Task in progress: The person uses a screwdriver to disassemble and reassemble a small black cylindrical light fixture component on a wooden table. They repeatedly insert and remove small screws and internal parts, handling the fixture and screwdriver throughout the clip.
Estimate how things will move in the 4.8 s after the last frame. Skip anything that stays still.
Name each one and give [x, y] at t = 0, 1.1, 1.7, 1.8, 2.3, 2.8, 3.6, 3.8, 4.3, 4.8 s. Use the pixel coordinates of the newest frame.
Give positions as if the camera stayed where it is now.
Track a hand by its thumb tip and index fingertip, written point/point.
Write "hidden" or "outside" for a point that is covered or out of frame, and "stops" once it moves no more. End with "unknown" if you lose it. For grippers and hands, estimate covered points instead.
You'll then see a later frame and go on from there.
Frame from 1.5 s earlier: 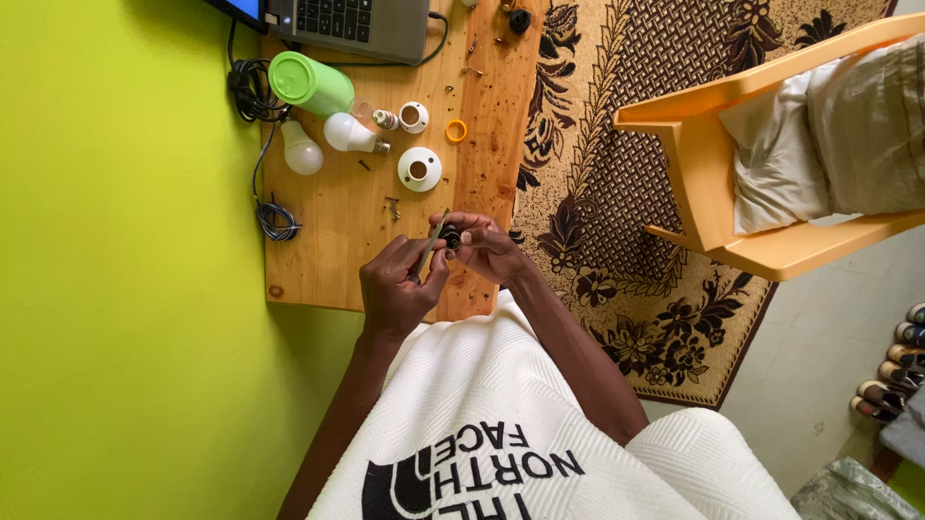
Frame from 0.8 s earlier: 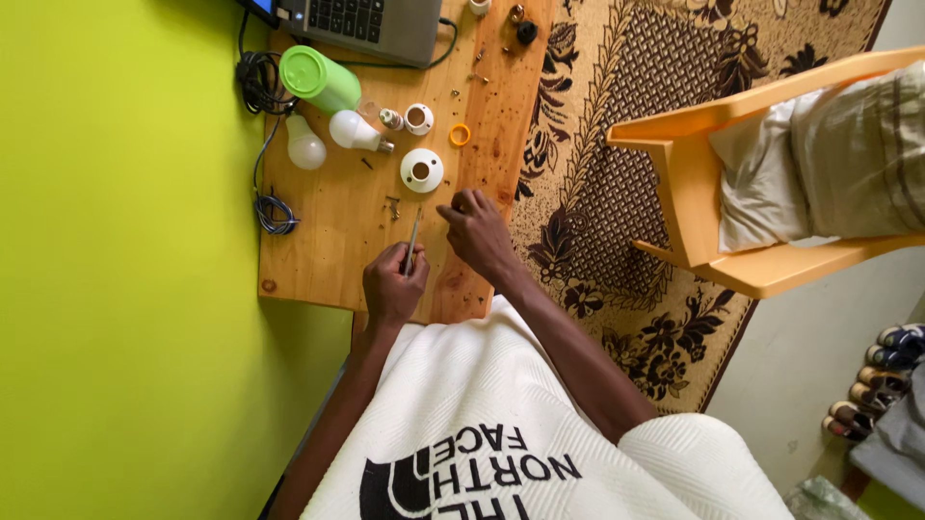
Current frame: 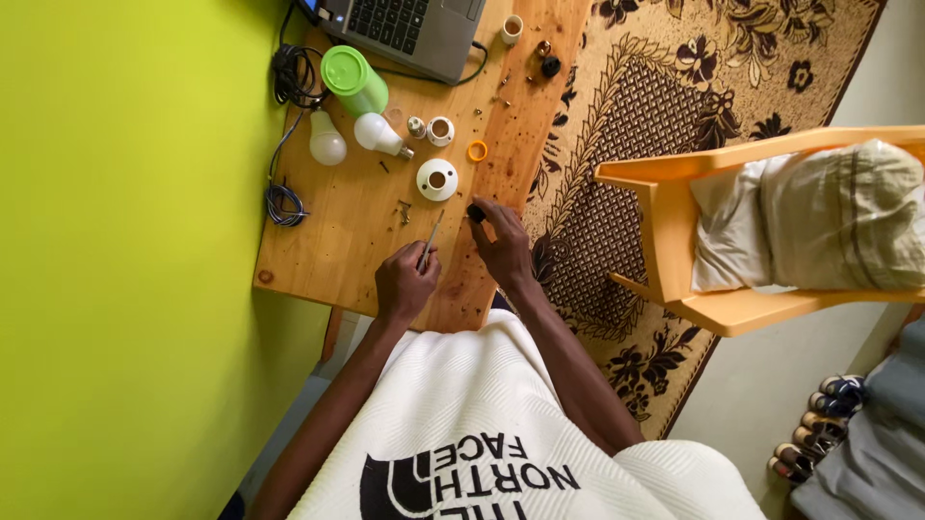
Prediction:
clear-handled tester screwdriver: [425, 257] [461, 221] [431, 248] [431, 251] [450, 261] [447, 265] [450, 269] [450, 265] [438, 276] [433, 283]
black cylindrical light fixture component: [476, 212] [504, 238] [492, 236] [484, 242] [488, 232] [483, 238] [483, 246] [483, 242] [478, 237] [478, 235]
left hand: [434, 253]/[430, 252] [464, 223]/[451, 221] [460, 228]/[460, 238] [452, 231]/[453, 229] [458, 263]/[465, 224] [455, 267]/[462, 226] [460, 262]/[473, 220] [461, 258]/[471, 224] [455, 253]/[466, 224] [453, 253]/[465, 224]
right hand: [472, 225]/[477, 201] [512, 221]/[495, 235] [468, 229]/[466, 230] [479, 217]/[474, 224] [494, 209]/[484, 212] [487, 214]/[480, 220] [484, 223]/[475, 226] [488, 217]/[477, 223] [483, 211]/[473, 216] [479, 212]/[471, 215]

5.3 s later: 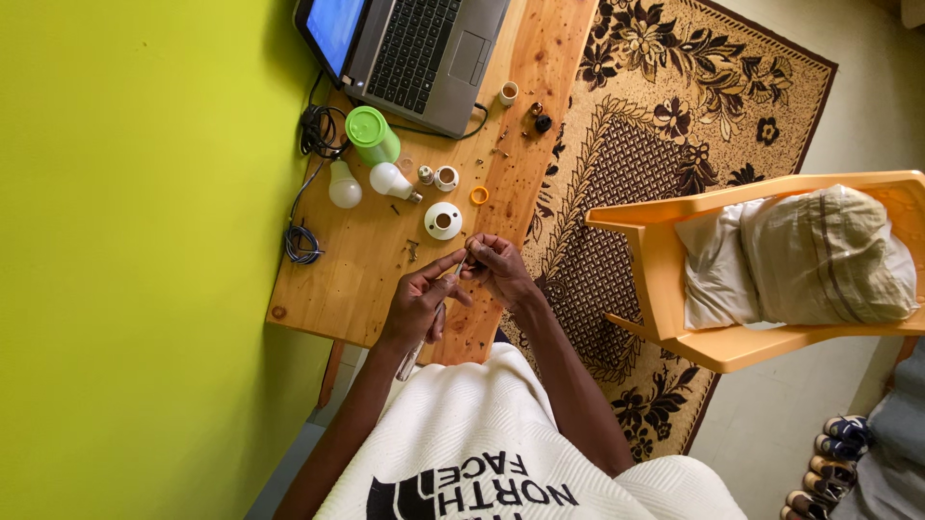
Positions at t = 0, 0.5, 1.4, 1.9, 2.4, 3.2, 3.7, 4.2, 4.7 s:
clear-handled tester screwdriver: [438, 305] [440, 300] [434, 284] [357, 332] [338, 337] [400, 312] [435, 288] [417, 287] [417, 294]
black cylindrical light fixture component: [476, 264] [474, 261] [471, 244] [495, 280] [477, 285] [453, 283] [449, 277] [453, 280] hidden
left hand: [452, 277]/[464, 254] [454, 276]/[462, 242] [444, 258]/[454, 226] [354, 303]/[357, 304] [343, 308]/[347, 320] [415, 299]/[412, 299] [443, 287]/[434, 284] [441, 278]/[437, 283] [443, 272]/[439, 281]
right hand: [478, 244]/[471, 249] [476, 242]/[470, 247] [469, 221]/[465, 227] [476, 273]/[483, 278] [459, 282]/[466, 286] [467, 270]/[451, 269] [462, 274]/[444, 267] [462, 281]/[457, 269] [455, 269]/[451, 269]

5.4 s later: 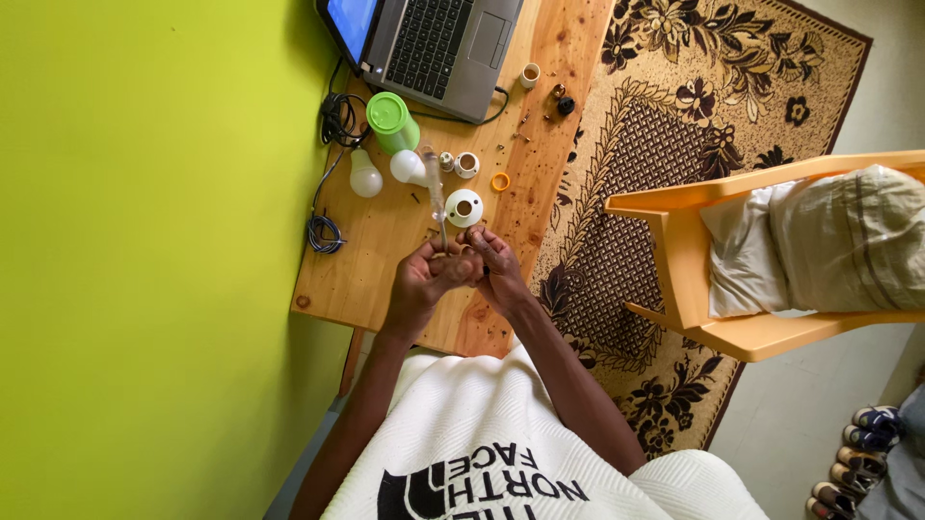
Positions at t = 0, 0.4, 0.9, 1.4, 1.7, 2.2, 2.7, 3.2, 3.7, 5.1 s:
clear-handled tester screwdriver: [438, 208] [399, 265] [385, 258] [374, 239] [390, 284] [378, 284] [399, 287] [409, 281] [379, 284] [379, 304]
black cylindrical light fixture component: hidden [480, 264] [473, 261] [472, 246] [470, 245] [473, 244] [470, 249] [464, 262] [465, 243] [476, 242]
left hand: [461, 263]/[461, 252] [446, 247]/[457, 236] [449, 243]/[444, 235] [450, 224]/[438, 219] [449, 227]/[440, 227] [448, 226]/[436, 228] [444, 232]/[441, 221] [446, 242]/[429, 240] [440, 245]/[433, 249] [455, 249]/[452, 253]
right hand: [477, 235]/[464, 241] [478, 232]/[466, 239] [471, 230]/[463, 235] [471, 212]/[464, 214] [468, 212]/[459, 212] [468, 210]/[456, 211] [460, 221]/[453, 226] [458, 217]/[450, 241] [481, 240]/[465, 224] [472, 256]/[481, 225]

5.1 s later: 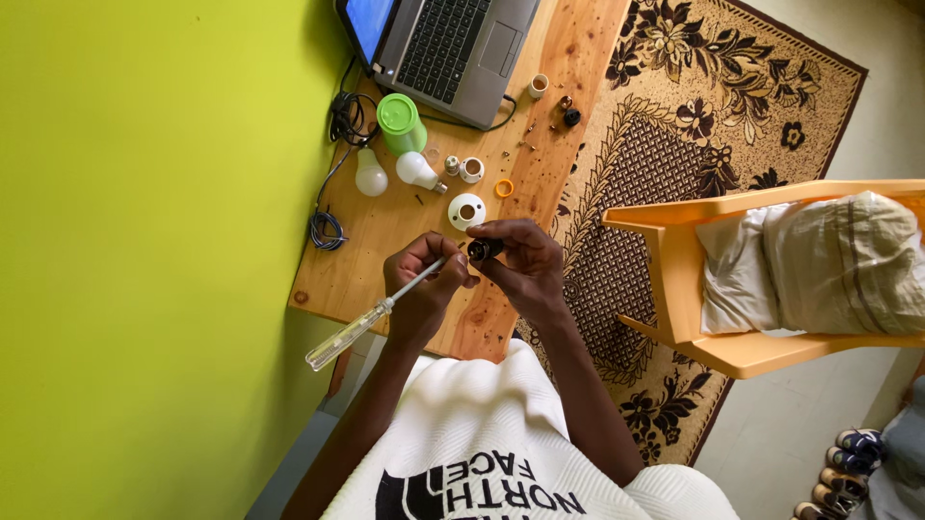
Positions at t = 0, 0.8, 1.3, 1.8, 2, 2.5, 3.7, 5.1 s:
clear-handled tester screwdriver: [383, 308] [409, 297] [418, 296] [419, 296] [419, 295] [398, 286] [419, 305] [428, 317]
black cylindrical light fixture component: [483, 250] [491, 239] [498, 239] [497, 238] [496, 238] [496, 240] [486, 236] [482, 239]
left hand: [462, 256]/[459, 260] [479, 239]/[475, 241] [485, 237]/[480, 233] [483, 235]/[480, 230] [484, 235]/[477, 230] [481, 236]/[482, 234] [466, 264]/[453, 255] [472, 275]/[456, 260]
right hand: [478, 263]/[489, 234] [485, 246]/[497, 234] [487, 247]/[503, 232] [486, 247]/[503, 231] [486, 248]/[503, 232] [488, 249]/[510, 235] [485, 247]/[498, 230] [482, 248]/[494, 230]

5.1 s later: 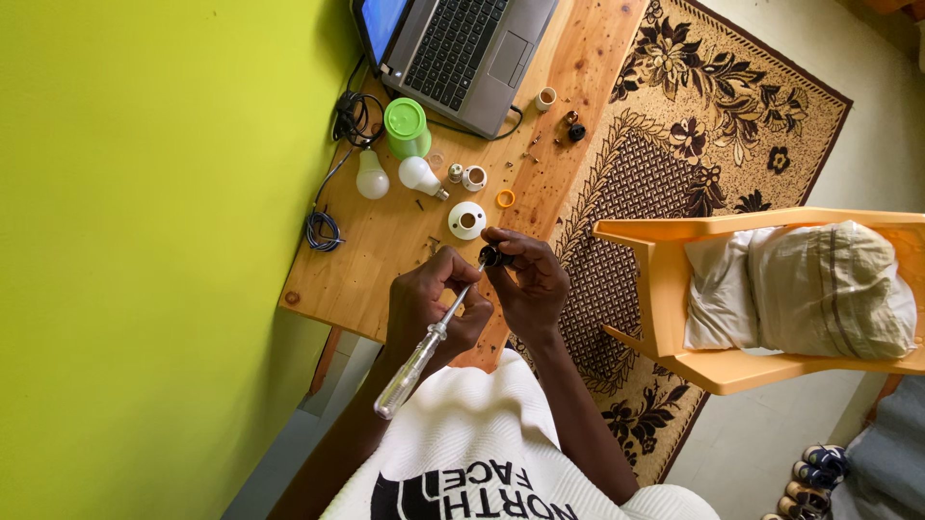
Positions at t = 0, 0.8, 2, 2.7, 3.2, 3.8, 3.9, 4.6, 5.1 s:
clear-handled tester screwdriver: [435, 334] [406, 322] [334, 330] [386, 265] [379, 262] [432, 285] [429, 288] [401, 300] [404, 308]
black cylindrical light fixture component: [493, 256] [491, 247] [464, 290] [457, 276] [455, 266] stops
left hand: [482, 293]/[468, 277] [451, 275]/[443, 270] [353, 302]/[358, 310] [391, 271]/[387, 274] [393, 277]/[388, 276] [452, 301]/[453, 298] [452, 303]/[451, 301] [428, 300]/[438, 302] [444, 300]/[436, 299]
right hand: [489, 263]/[503, 247] [497, 261]/[493, 238] [476, 293]/[474, 281] [462, 294]/[471, 279] [461, 298]/[477, 278] [459, 303]/[462, 295] [457, 306]/[460, 298] [464, 302]/[467, 298] [465, 306]/[468, 300]

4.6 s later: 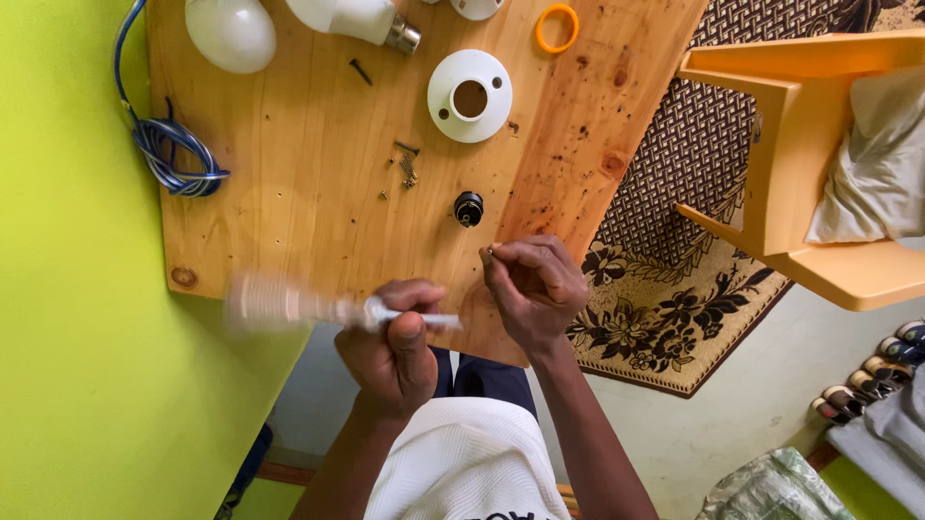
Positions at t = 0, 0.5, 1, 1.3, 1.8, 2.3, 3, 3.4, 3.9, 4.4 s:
clear-handled tester screwdriver: [354, 312] [366, 320] [377, 317] [374, 315] [378, 311] [374, 325] [347, 308] [343, 298] [349, 313] [343, 312]
tiny brass screw: [490, 250] [489, 257] [484, 256] [486, 257] [487, 258] [487, 253] [472, 233] hidden hidden hidden
left hand: [420, 310]/[441, 294] [454, 288]/[437, 284] [459, 278]/[437, 278] [461, 277]/[438, 278] [477, 274]/[444, 272] [473, 272]/[440, 276] [455, 253]/[419, 259] [452, 245]/[415, 250] [446, 252]/[413, 260] [437, 250]/[404, 261]
right hand: [491, 252]/[498, 248] [493, 259]/[499, 249] [490, 258]/[496, 251] [493, 257]/[497, 248] [489, 258]/[498, 248] [486, 258]/[496, 248] [466, 242]/[510, 227] [459, 241]/[484, 194] [459, 232]/[473, 212] [453, 230]/[473, 213]

